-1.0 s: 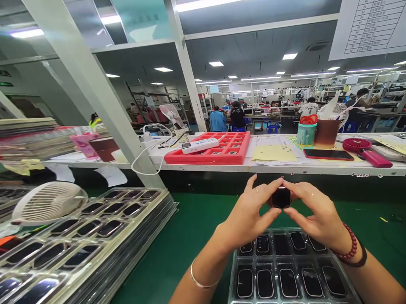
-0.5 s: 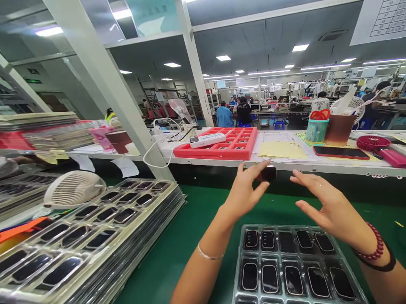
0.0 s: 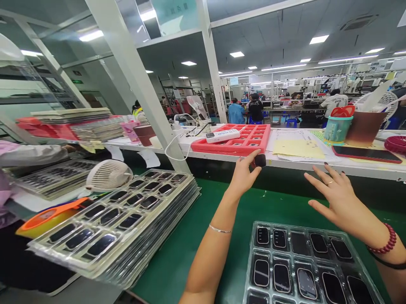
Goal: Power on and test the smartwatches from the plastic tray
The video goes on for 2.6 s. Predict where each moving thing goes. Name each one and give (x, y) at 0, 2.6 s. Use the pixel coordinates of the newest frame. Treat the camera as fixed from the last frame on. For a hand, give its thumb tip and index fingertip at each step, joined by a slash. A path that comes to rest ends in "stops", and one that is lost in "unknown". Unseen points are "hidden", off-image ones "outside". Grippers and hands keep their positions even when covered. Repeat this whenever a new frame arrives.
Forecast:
smartwatch body with black screen: (260, 160) (271, 177)
left hand: (259, 167)/(261, 151) (269, 187)/(272, 155)

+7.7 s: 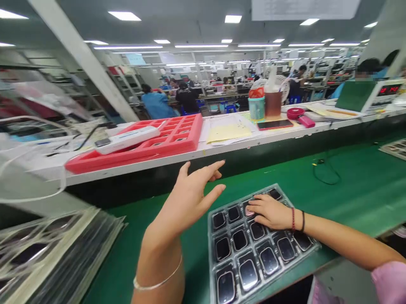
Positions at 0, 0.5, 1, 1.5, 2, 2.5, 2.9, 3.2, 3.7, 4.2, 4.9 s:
smartwatch body with black screen: (250, 209) (252, 198) (254, 190) (249, 188) (242, 191) (242, 190) (243, 190) (239, 187) (241, 190) (241, 194) (241, 194)
smartwatch body with black screen: (261, 200) (261, 200) (261, 200) (263, 200) (254, 182) (254, 187) (257, 187) (254, 184) (253, 187) stops
left hand: (221, 186)/(224, 164) (240, 191)/(244, 170) (254, 194)/(258, 189) (250, 188)/(250, 184) (243, 193)/(244, 183) (239, 188)/(244, 183) (240, 188)/(244, 183) (237, 186)/(240, 180) (241, 189)/(242, 182) (243, 201)/(245, 189) (245, 196)/(245, 189)
right hand: (254, 219)/(246, 211) (251, 200)/(248, 200) (259, 185)/(258, 185) (262, 202)/(264, 200) (253, 183)/(251, 182) (254, 187)/(250, 183) (254, 186)/(251, 182) (255, 184)/(250, 176) (256, 186)/(249, 180) (255, 195)/(248, 185) (254, 194)/(249, 187)

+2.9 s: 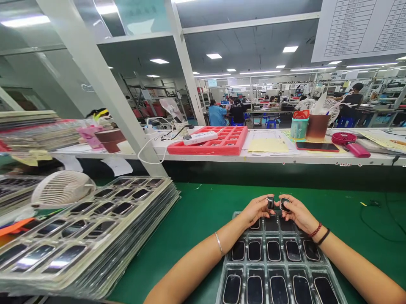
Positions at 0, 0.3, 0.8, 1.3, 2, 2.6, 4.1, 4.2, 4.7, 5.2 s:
left hand: (269, 200)/(273, 196) (266, 197)/(270, 192) (270, 201)/(271, 195) (269, 214)/(273, 202) (271, 209)/(273, 202) (271, 208)/(273, 205) (270, 212)/(272, 203) (270, 211)/(272, 203) (272, 209)/(269, 195) (271, 212)/(271, 200)
right hand: (283, 202)/(280, 198) (284, 200)/(280, 192) (284, 203)/(278, 195) (282, 212)/(276, 200) (281, 210)/(277, 201) (279, 209)/(276, 205) (282, 214)/(275, 205) (282, 215)/(275, 204) (282, 211)/(276, 200) (282, 213)/(276, 198)

